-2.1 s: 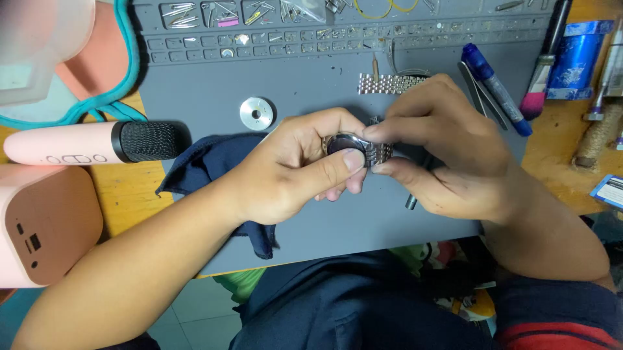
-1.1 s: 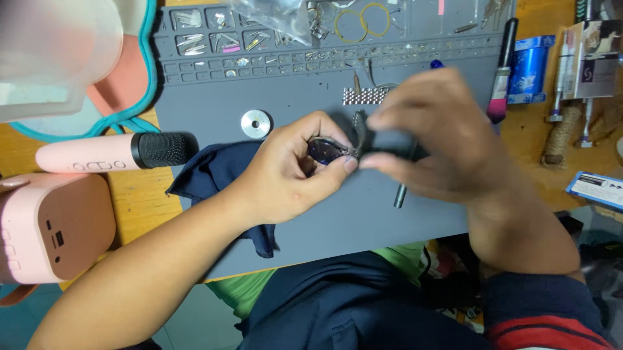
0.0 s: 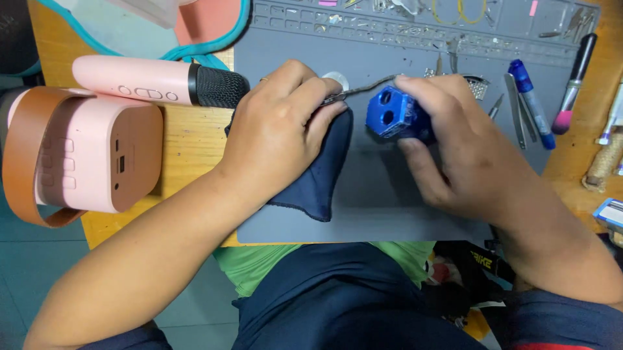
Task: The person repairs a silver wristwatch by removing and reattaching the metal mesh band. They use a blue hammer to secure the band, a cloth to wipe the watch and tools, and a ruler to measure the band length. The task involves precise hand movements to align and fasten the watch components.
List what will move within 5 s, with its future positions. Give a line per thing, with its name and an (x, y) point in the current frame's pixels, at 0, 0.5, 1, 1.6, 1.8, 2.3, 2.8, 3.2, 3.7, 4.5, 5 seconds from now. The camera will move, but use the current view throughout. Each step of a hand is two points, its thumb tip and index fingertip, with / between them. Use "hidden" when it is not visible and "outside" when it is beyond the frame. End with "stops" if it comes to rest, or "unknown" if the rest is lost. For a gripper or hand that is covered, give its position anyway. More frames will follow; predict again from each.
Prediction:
silver wristwatch with dark dial: (331, 99) (317, 88) (317, 86) (320, 88) (323, 93) (320, 92) (359, 114) (445, 193) (430, 199) (414, 95) (448, 105)
silver mesh band piece: (475, 88) (475, 88) (475, 88) (475, 88) (475, 88) (475, 88) (475, 88) (475, 88) (454, 85) (503, 98) (501, 117)
blue hexagonal hammer block: (399, 114) (379, 91) (383, 93) (383, 100) (381, 99) (439, 79) (543, 155) (551, 154) stops
silver folding watch clasp: (462, 72) (462, 72) (462, 72) (462, 72) (462, 72) (462, 72) (462, 72) (462, 72) (476, 38) (506, 36) (506, 36)
left hand: (337, 104)/(336, 89) (318, 96)/(322, 77) (315, 97)/(317, 79) (315, 100)/(320, 82) (317, 103)/(321, 86) (322, 99)/(325, 84) (365, 132)/(371, 111) (447, 198)/(462, 172) (421, 209)/(438, 187) (416, 80)/(445, 95) (466, 119)/(473, 87)
right hand: (403, 140)/(401, 82) (379, 106)/(375, 59) (383, 90)/(381, 64) (389, 95)/(379, 76) (385, 99)/(377, 74) (438, 84)/(449, 40) (561, 181)/(594, 149) (518, 172)/(520, 147) (478, 104)/(479, 74) (496, 113)/(479, 103) (482, 119)/(471, 131)

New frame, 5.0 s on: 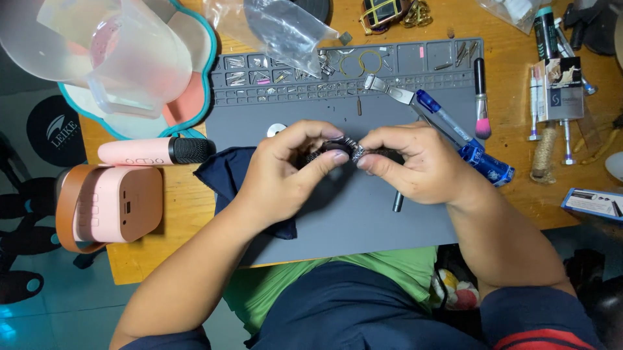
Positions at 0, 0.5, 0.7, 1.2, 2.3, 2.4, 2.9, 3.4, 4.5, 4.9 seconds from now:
silver wristwatch with dark dial: (333, 150) (334, 155) (338, 173) (347, 195) stops
silver mesh band piece: (368, 153) (378, 156) (393, 151) (388, 133) (395, 129) (394, 132) (388, 148) (382, 166) hidden hidden
navy wiping cloth: (232, 180) (232, 180) (232, 180) (261, 208) (358, 108) (380, 132) (355, 141) (343, 164) stops
left hand: (349, 157)/(346, 136) (341, 163)/(347, 152) (348, 181)/(351, 171) (305, 168)/(294, 159) (348, 185)/(381, 172) (336, 184)/(384, 170) (343, 155)/(354, 154) (330, 126)/(338, 169) (334, 133)/(348, 157) (330, 132)/(344, 160)
right hand: (362, 156)/(359, 165) (366, 150)/(361, 168) (376, 147)/(370, 157) (383, 124)/(368, 134) (383, 143)/(385, 131) (382, 143)/(385, 141) (378, 177)/(371, 143) (371, 163)/(360, 158) (366, 159)/(351, 131) (366, 176)/(346, 138)

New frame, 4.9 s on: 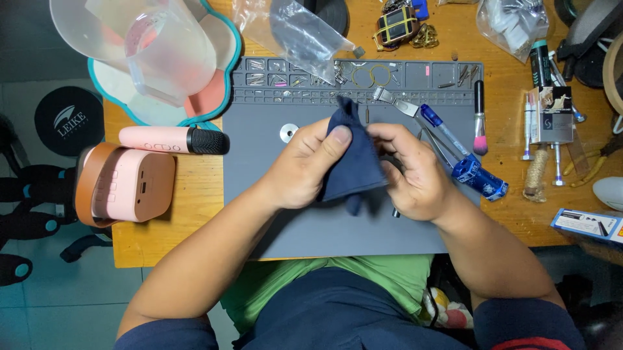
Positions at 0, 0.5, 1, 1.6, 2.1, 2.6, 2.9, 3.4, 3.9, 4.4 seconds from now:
navy wiping cloth: (352, 156) (369, 164) (378, 156) (395, 156) (405, 141) (399, 147) (399, 154) (392, 162) (393, 154) (411, 150)
left hand: (344, 124)/(355, 150) (359, 141)/(370, 148) (357, 150)/(362, 157) (357, 153)/(363, 158) (360, 153)/(365, 148) (363, 158)/(369, 153) (362, 158)/(363, 153) (361, 156)/(363, 153) (360, 152)/(353, 157) (371, 159)/(358, 167)
right hand: (375, 163)/(356, 132) (404, 148)/(377, 120) (360, 161)/(363, 159) (386, 142)/(389, 135) (414, 121)/(404, 124) (405, 130)/(396, 130) (375, 143)/(374, 137) (371, 150)/(373, 139) (369, 157)/(376, 134) (389, 134)/(401, 129)

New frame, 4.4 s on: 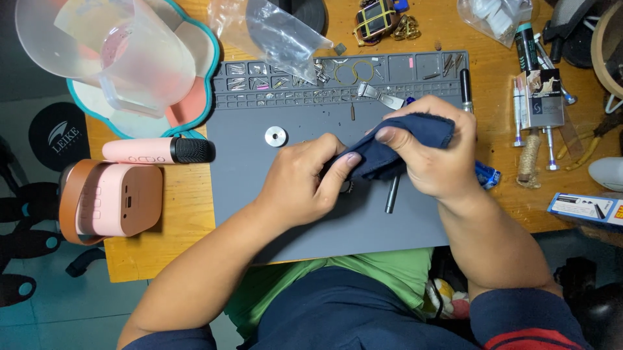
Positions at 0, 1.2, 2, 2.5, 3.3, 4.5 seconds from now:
navy wiping cloth: (394, 144) (373, 144) (335, 140) (339, 119) (348, 126) (240, 144)
left hand: (354, 156)/(342, 165) (355, 160)/(356, 167) (313, 118)/(327, 137) (323, 120)/(334, 133) (341, 152)/(355, 133) (234, 203)/(183, 169)
right hand: (372, 129)/(384, 123) (388, 122)/(384, 139) (390, 164)/(382, 146) (358, 146)/(353, 140) (359, 146)/(361, 120) (433, 105)/(433, 97)

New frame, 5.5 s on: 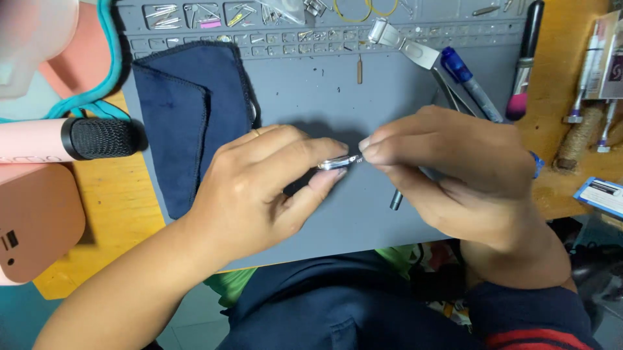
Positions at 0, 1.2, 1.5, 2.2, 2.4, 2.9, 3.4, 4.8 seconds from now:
silver wristwatch with dark dial: (336, 162) (314, 164) (312, 166) (326, 168) (317, 176) (316, 175) (312, 178) (319, 171)
silver mesh band piece: (360, 157) (351, 162) (351, 162) (347, 164) (348, 171) (345, 172) (345, 177) (369, 158)
left hand: (332, 170)/(339, 149) (331, 158)/(340, 145) (338, 163)/(336, 149) (340, 177)/(335, 166) (342, 191)/(337, 180) (336, 192)/(337, 174) (335, 202)/(326, 190) (334, 176)/(319, 177)
right hand: (377, 160)/(375, 157) (358, 161)/(357, 161) (356, 170)/(361, 165) (356, 177)/(356, 159) (360, 176)/(358, 163) (358, 179)/(355, 163) (359, 180)/(352, 167) (346, 172)/(353, 155)

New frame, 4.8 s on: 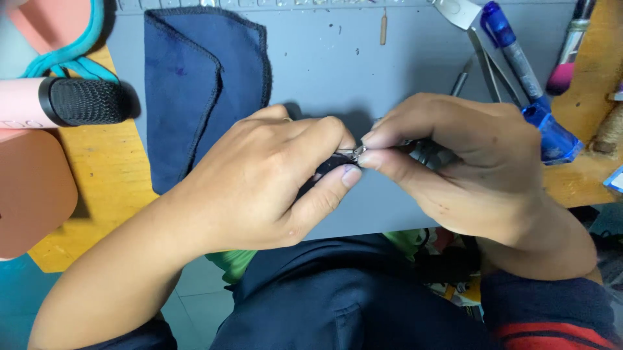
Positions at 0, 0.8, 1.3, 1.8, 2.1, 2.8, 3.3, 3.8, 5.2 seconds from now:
silver wristwatch with dark dial: (337, 162) (356, 166) (358, 139) (357, 132) (357, 132) (357, 130) (358, 131) (357, 125) (373, 121)
silver mesh band piece: (394, 148) (382, 124) (356, 113) (353, 105) (352, 106) (354, 105) (355, 106) (354, 98) (368, 96)
metal tweezers: (492, 68) (543, 35) (574, 14) outside outside outside hidden hidden (426, 175)
left hand: (354, 169)/(337, 169) (351, 162)/(346, 162) (343, 160)/(338, 155) (341, 156)/(336, 151) (341, 156)/(336, 151) (340, 159)/(337, 150) (343, 159)/(337, 150) (341, 154)/(338, 145) (355, 142)/(346, 139)
right hand: (366, 162)/(376, 144) (445, 118)/(434, 87) (536, 21)/outside outside outside outside outside outside/(534, 7) (423, 184)/(430, 191)

